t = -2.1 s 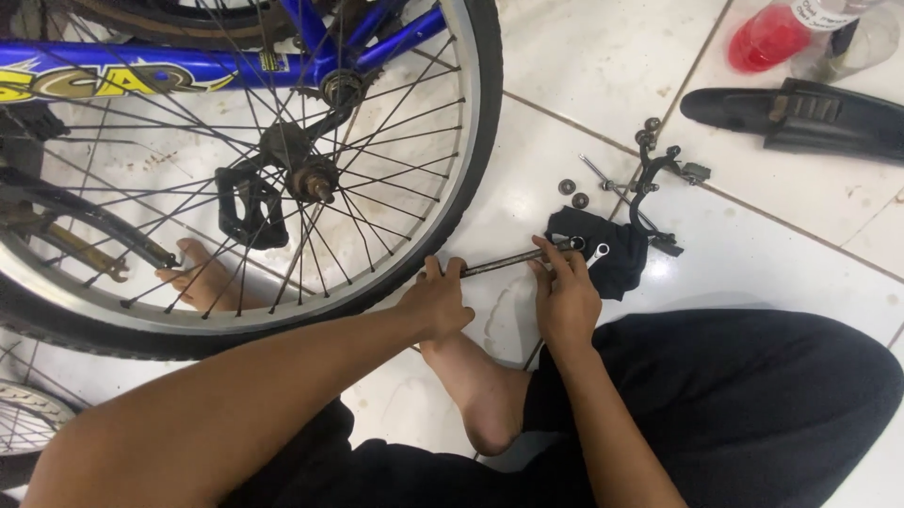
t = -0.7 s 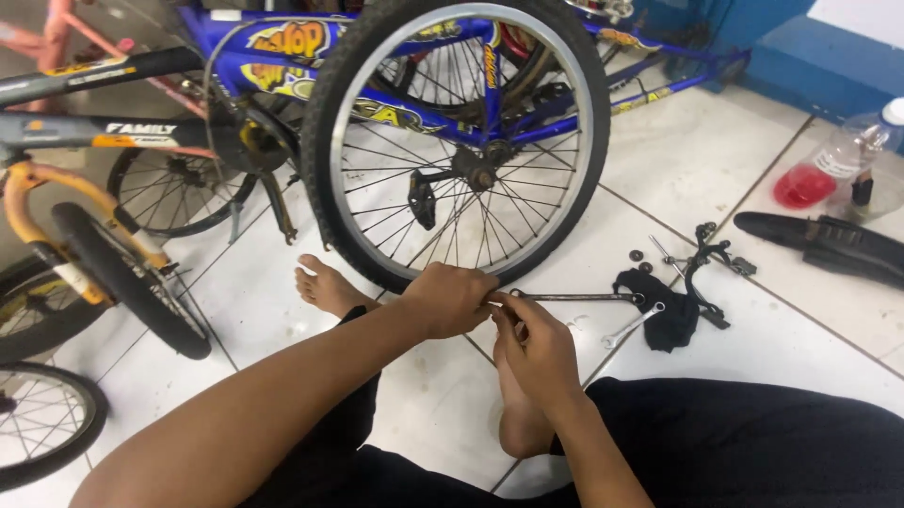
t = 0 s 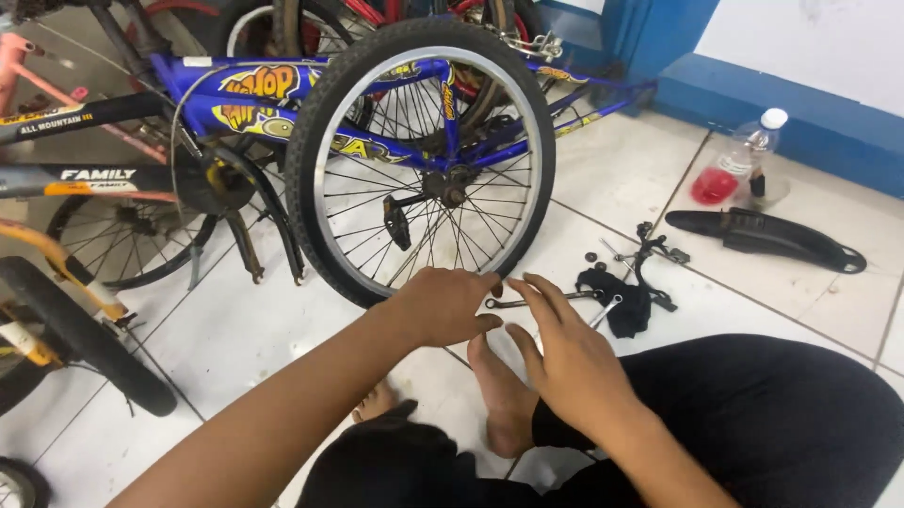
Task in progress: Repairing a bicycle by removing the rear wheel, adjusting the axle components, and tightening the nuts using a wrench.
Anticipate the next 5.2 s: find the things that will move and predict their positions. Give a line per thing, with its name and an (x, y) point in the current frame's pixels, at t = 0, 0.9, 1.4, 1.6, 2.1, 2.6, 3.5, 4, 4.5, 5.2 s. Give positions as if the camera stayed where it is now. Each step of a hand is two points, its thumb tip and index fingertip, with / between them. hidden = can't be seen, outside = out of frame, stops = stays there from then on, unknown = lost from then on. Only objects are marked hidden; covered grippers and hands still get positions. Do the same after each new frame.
detached bicycle wheel with black tire and silver rim: (427, 169) (427, 169) (427, 169) (427, 169) (427, 169) (427, 169) (427, 169) (427, 169) (414, 201) (415, 209)
left hand: (491, 326)/(486, 297) (500, 197)/(499, 191) (455, 166)/(461, 141) (441, 171)/(444, 138) (438, 183)/(432, 153) (428, 187)/(426, 163) (445, 172)/(445, 139) (442, 189)/(442, 155) (429, 174)/(438, 144) (427, 185)/(441, 136)
right hand: (512, 333)/(518, 281) (531, 214)/(517, 187) (489, 152)/(471, 142) (473, 154)/(453, 145) (468, 226)/(450, 174) (451, 234)/(449, 201) (464, 186)/(441, 155) (457, 207)/(441, 186) (436, 176)/(430, 139) (443, 182)/(434, 169)

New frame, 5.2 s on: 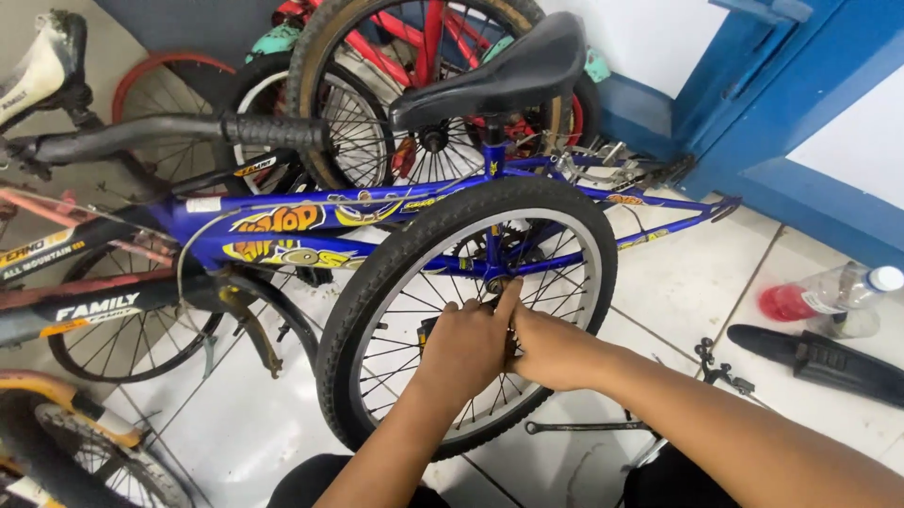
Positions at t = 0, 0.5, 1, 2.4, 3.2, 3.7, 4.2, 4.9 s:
detached bicycle wheel with black tire and silver rim: (470, 320) (471, 335) (466, 359) (456, 332) (428, 350) (431, 355) (461, 329) (506, 315)
left hand: (500, 342)/(516, 280) (500, 359)/(510, 298) (504, 392)/(523, 325) (467, 366)/(485, 333) (419, 395)/(452, 374) (436, 387)/(459, 364) (466, 366)/(478, 365) (494, 360)/(529, 341)
right hand: (525, 360)/(508, 321) (501, 383)/(521, 336) (504, 420)/(525, 366) (560, 427)/(544, 350) (544, 389)/(533, 328) (526, 380)/(513, 325) (546, 391)/(550, 328) (578, 385)/(588, 311)

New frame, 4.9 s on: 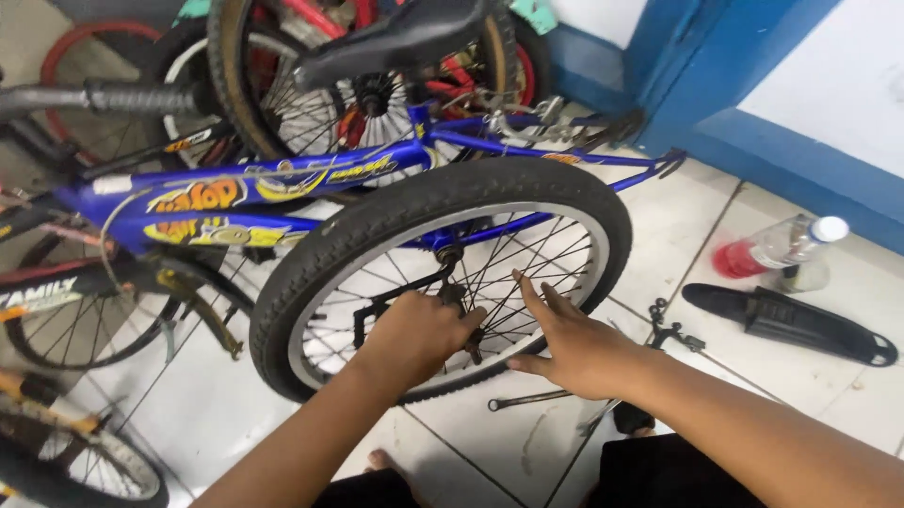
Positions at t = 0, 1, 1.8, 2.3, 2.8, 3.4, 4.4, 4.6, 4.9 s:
detached bicycle wheel with black tire and silver rim: (445, 289) (320, 405) (269, 507) (335, 443) (384, 386) (387, 378) stops
left hand: (434, 336)/(471, 315) (312, 472)/(337, 424) outside/(288, 494) (319, 471)/(338, 428) (377, 405)/(374, 381) (382, 401)/(392, 361) (435, 355)/(409, 301) (436, 349)/(413, 298) (427, 368)/(409, 311)
right hand: (512, 357)/(528, 280) (381, 409)/(353, 327) (315, 455)/(306, 431) (367, 402)/(367, 385) (422, 353)/(434, 336) (438, 373)/(421, 332) (439, 365)/(426, 302) (441, 361)/(427, 300) (439, 390)/(423, 318)

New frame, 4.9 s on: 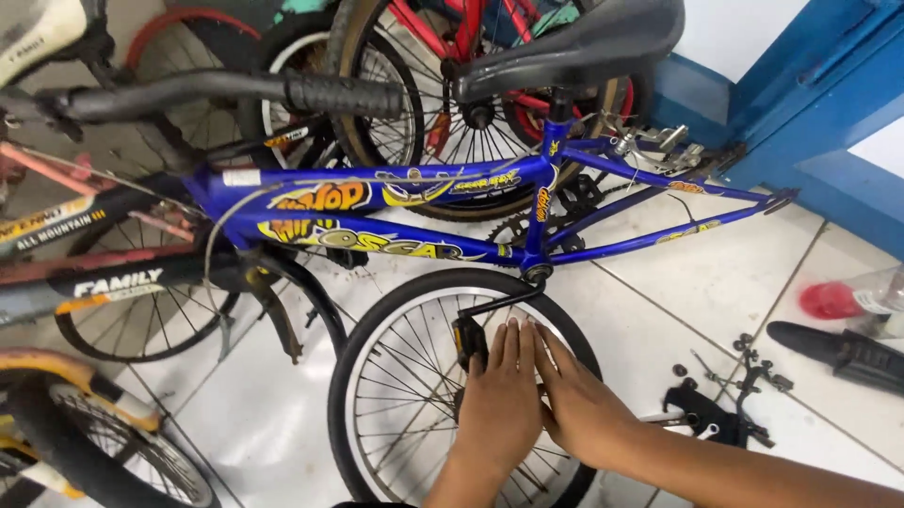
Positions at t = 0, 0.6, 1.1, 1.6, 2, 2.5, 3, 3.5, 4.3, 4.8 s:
long dark offset ring wrench: (661, 419) (661, 419) (661, 419) (661, 419) (661, 419) (653, 400) (643, 356) (642, 325) (642, 313) (642, 313)
small silver combination wrench: (705, 435) (705, 435) (705, 435) (705, 435) (705, 435) (664, 433) (664, 370) (645, 332) (652, 327) (652, 327)
left hand: (537, 383)/(522, 325) (565, 372)/(559, 309) (564, 386)/(567, 320) (596, 401)/(606, 353) (635, 447)/(644, 425) (624, 404)/(628, 399) (632, 357)/(640, 364) (631, 364)/(642, 353) (561, 369)/(558, 309) (552, 354)/(544, 279)
right hand: (544, 407)/(533, 333) (578, 401)/(566, 325) (578, 417)/(572, 330) (682, 464)/(657, 382) (725, 466)/(686, 418) (679, 449)/(678, 424) (675, 380)/(673, 371) (639, 371)/(643, 335) (575, 385)/(570, 325) (585, 392)/(551, 315)

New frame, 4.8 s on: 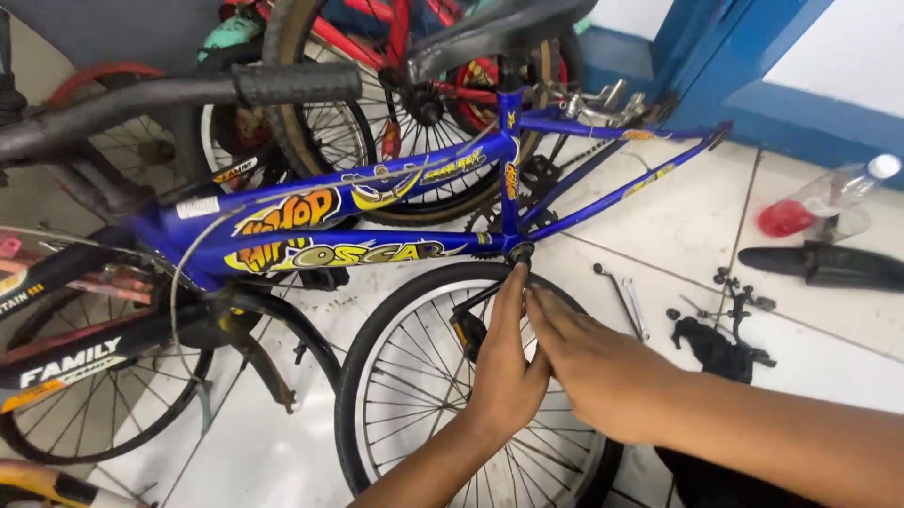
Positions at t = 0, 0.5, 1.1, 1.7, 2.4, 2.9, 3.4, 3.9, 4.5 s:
left hand: (545, 344)/(521, 268) (539, 342)/(523, 268) (537, 266)/(516, 198) (533, 268)/(495, 207) (494, 305)/(479, 239) (523, 336)/(526, 292) (546, 368)/(548, 341) (482, 411)/(492, 393) (380, 430)/(390, 410)
right hand: (585, 375)/(534, 303) (566, 358)/(544, 281) (559, 282)/(528, 215) (556, 249)/(532, 190) (586, 297)/(520, 237) (622, 300)/(594, 261) (633, 328)/(626, 298) (598, 313)/(590, 281) (492, 382)/(432, 356)

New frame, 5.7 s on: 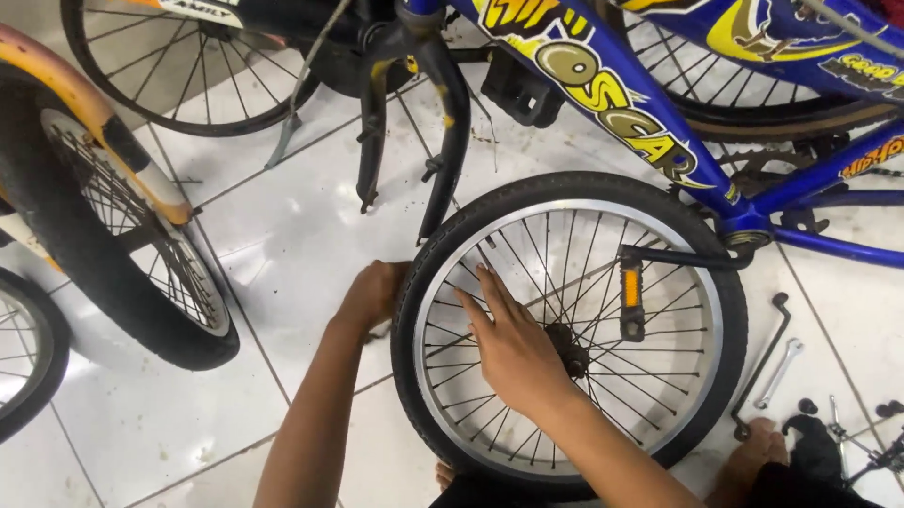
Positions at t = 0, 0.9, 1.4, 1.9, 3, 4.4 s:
dark ring wrench: (379, 327) (648, 338) outside outside outside outside
left hand: (408, 287)/(407, 289) (659, 373)/(653, 354) outside outside outside outside
right hand: (476, 326)/(459, 290) (718, 307)/(656, 297) outside outside outside outside

